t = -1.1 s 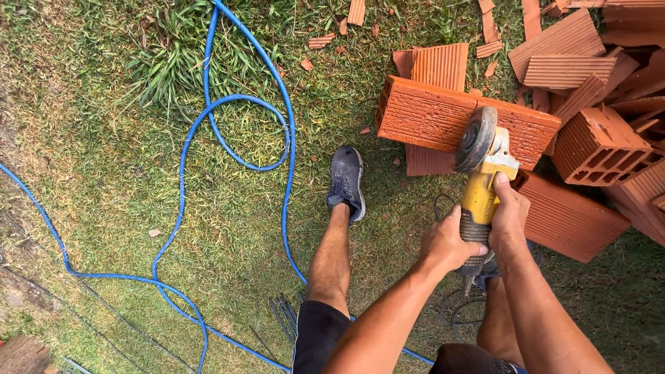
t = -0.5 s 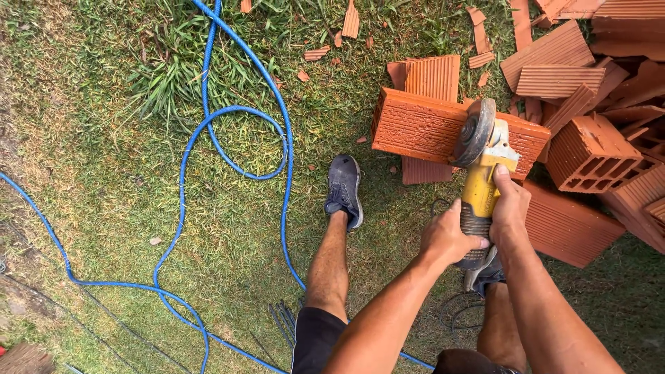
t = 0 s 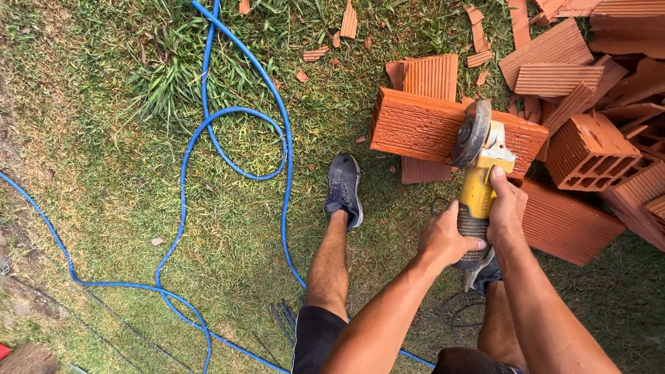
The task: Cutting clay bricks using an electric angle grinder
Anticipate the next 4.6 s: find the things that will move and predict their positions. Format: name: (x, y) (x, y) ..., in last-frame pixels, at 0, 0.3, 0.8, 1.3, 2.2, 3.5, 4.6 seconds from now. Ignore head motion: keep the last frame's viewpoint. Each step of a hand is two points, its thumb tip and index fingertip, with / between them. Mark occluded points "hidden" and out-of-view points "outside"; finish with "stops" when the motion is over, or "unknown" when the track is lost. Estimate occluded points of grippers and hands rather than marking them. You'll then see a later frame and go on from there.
yellow electric angle grinder: (481, 177) (477, 187) (469, 208) (455, 232) (486, 255) (578, 256) (576, 239)
left hand: (479, 242)/(465, 212) (478, 251)/(462, 220) (472, 270)/(455, 237) (463, 294)/(443, 259) (504, 325)/(470, 271) (587, 358)/(570, 320) (461, 285)/(452, 267)
right hand: (492, 168)/(483, 184) (488, 177)/(479, 193) (475, 194)/(467, 207) (458, 219)/(452, 230) (490, 247)/(478, 255) (568, 280)/(588, 271) (573, 256)/(591, 233)

